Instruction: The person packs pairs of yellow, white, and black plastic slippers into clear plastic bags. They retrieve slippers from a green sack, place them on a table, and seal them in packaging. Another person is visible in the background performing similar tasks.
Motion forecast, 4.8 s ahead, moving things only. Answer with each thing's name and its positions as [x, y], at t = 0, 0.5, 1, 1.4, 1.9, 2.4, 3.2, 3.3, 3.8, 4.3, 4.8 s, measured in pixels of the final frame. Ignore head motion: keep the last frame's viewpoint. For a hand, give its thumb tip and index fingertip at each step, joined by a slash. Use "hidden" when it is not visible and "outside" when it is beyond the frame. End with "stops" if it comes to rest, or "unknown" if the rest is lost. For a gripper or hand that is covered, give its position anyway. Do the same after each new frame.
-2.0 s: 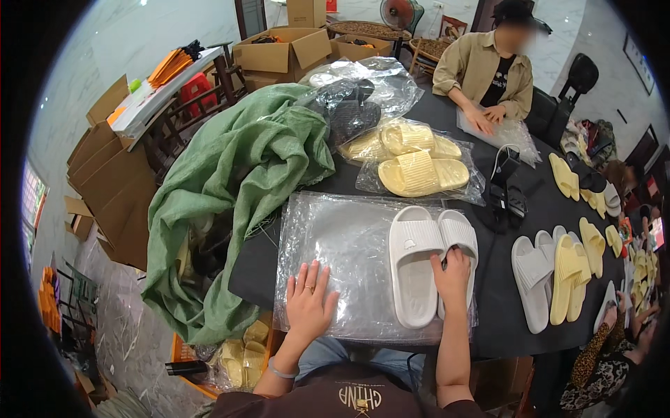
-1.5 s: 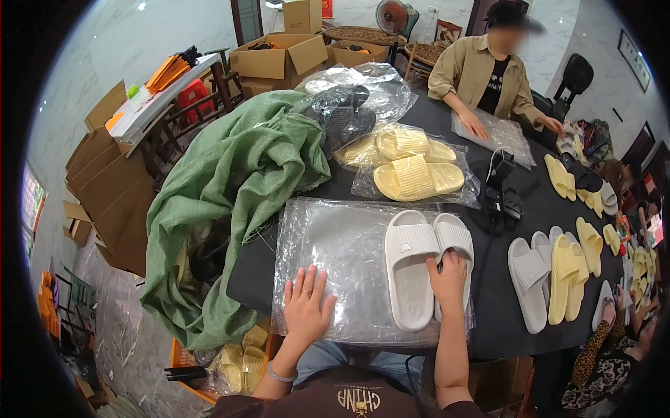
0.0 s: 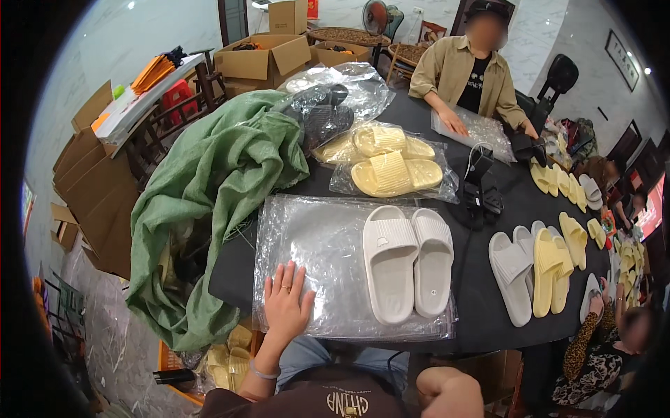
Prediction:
pair of light grey slippers: [407, 262] [407, 262] [407, 262] [406, 257] [337, 288] [403, 253] [480, 321] [486, 312] [527, 264] [526, 271] [526, 271]
right hand: outside [404, 356]/[394, 351] [421, 280]/[437, 255] [408, 242]/[420, 239] [344, 283]/[347, 276] [411, 238]/[414, 228] [490, 311]/[497, 298] [492, 305]/[501, 295] [532, 264]/[538, 258] [475, 263]/[483, 251] [416, 245]/[440, 230]

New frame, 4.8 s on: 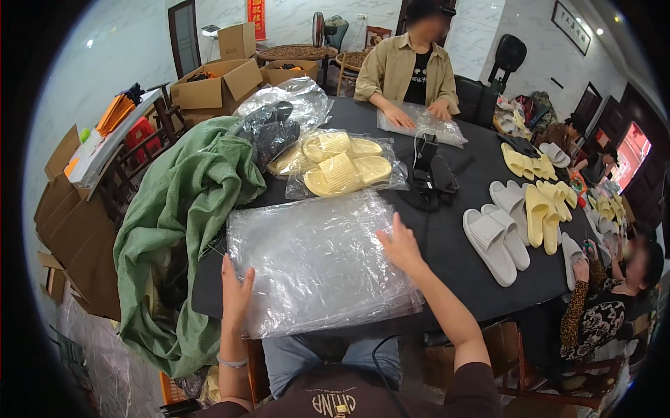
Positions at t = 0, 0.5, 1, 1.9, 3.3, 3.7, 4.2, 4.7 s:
stack of clear plastic bags: [319, 263] [323, 271] [321, 272] [310, 281] [324, 268] [329, 250] [320, 252] [320, 252]
left hand: [250, 270]/[227, 256] [245, 252]/[242, 253] [238, 257]/[245, 256] [239, 271]/[246, 269] [256, 259]/[260, 260] [258, 246]/[251, 239] [296, 278]/[294, 264] [280, 272]/[278, 261]
right hand: [378, 235]/[401, 218] [380, 240]/[396, 233] [370, 235]/[384, 230] [376, 254]/[373, 252] [394, 253]/[394, 243] [392, 233]/[401, 216] [326, 262]/[325, 251] [331, 260]/[329, 258]

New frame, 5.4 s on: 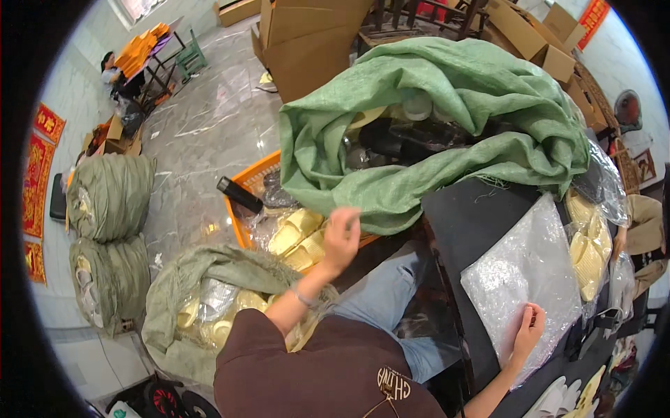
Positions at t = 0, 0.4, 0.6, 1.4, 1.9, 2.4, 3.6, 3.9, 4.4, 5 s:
pair of black slippers: [403, 141] [403, 141] [401, 143] [648, 254] [610, 305] [548, 290] [529, 303] [538, 333] [572, 381] [566, 410]
left hand: [358, 219]/[358, 209] [374, 131]/[378, 136] [371, 125]/[369, 127] outside [640, 204]/[623, 202] [527, 219]/[524, 209] [490, 264]/[503, 246] [496, 265]/[508, 243] [494, 263]/[506, 237] [496, 266]/[511, 235]
right hand: [530, 309]/[528, 308] [527, 307]/[527, 306] [526, 305]/[526, 304] [524, 304]/[525, 300] [577, 368]/[586, 359] [538, 305]/[568, 284] [519, 294]/[532, 288] [539, 326]/[543, 327] [567, 398]/[571, 395] [562, 355]/[567, 353]

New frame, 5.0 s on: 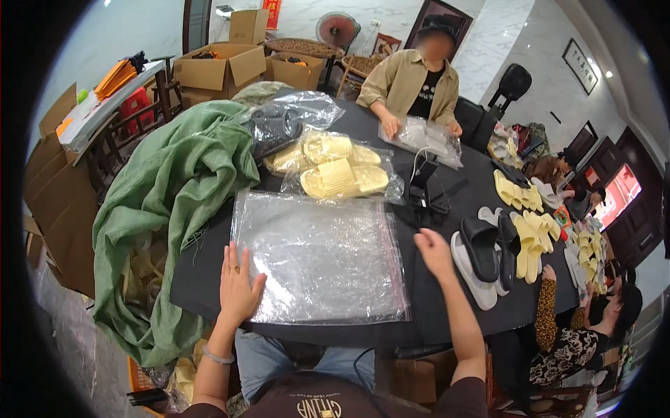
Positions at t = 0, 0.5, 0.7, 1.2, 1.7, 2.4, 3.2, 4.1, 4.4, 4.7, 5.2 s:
left hand: [263, 276]/[246, 249] [254, 274]/[238, 247] [253, 275]/[242, 250] [254, 273]/[244, 249] [295, 324]/[294, 289] [300, 323]/[287, 285] unknown
right hand: [421, 238]/[428, 230] [391, 236]/[398, 232] [387, 235]/[395, 231] [382, 235]/[398, 220] [333, 249]/[334, 237] [331, 257]/[332, 243] [331, 257]/[332, 243] [332, 257]/[333, 242] [329, 257]/[330, 243] [329, 257]/[331, 243] [321, 264]/[322, 247]

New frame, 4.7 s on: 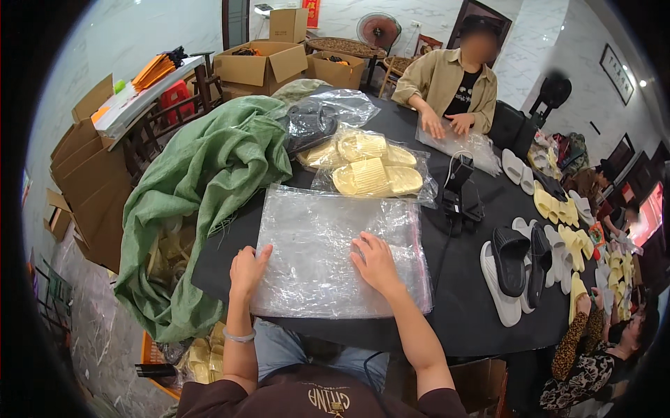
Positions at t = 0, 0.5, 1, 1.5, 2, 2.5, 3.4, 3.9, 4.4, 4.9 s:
left hand: [270, 250]/[253, 255] [260, 259]/[248, 261] [296, 266]/[283, 242] [295, 269]/[283, 247] [345, 286]/[343, 260] [345, 286]/[341, 256] [344, 284]/[342, 254] [347, 285]/[343, 257] [346, 286]/[342, 261] [258, 260]/[258, 250]
right hand: [354, 256]/[357, 242] [345, 262]/[348, 245] [345, 263]/[348, 246] [345, 263]/[347, 246] [347, 263]/[348, 245] [332, 269]/[337, 245] [326, 276]/[334, 246] [339, 261]/[342, 246] [331, 272]/[325, 262] [346, 257]/[342, 248]

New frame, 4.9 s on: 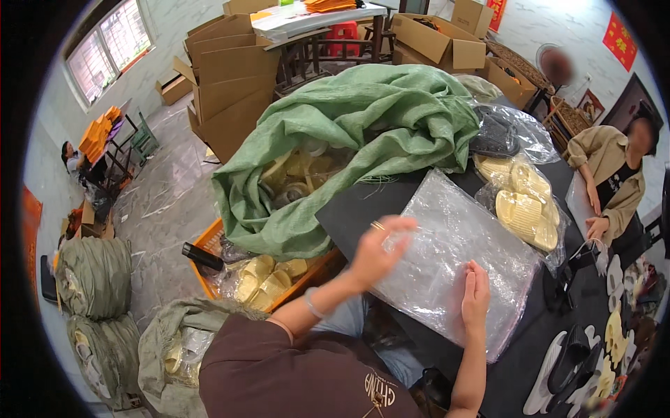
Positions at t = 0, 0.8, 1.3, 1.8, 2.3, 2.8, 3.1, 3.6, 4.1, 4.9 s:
pair of white ribbed slippers: hidden hidden [313, 140] [356, 190] [449, 237] [458, 255] [458, 255] [458, 255] [455, 242] [478, 246]
clear plastic bag: hidden hidden [316, 143] [364, 206] [454, 241] [470, 266] [463, 263] [456, 259] [450, 254] [455, 245]
left hand: [403, 236]/[409, 226] [305, 150]/[303, 152] [299, 127]/[308, 128] [334, 235]/[360, 223] [465, 338]/[469, 331] [399, 256]/[397, 221] [390, 247]/[397, 232] [377, 265]/[379, 258] [372, 254]/[374, 247] [373, 270]/[392, 264]
right hand: [470, 275]/[470, 264] [460, 281]/[467, 266] [456, 280]/[464, 264] [462, 278]/[467, 263] [513, 269]/[525, 245] [543, 295]/[530, 301] [516, 302]/[513, 296] [478, 286]/[484, 262] [452, 254]/[456, 236] [476, 254]/[476, 248]

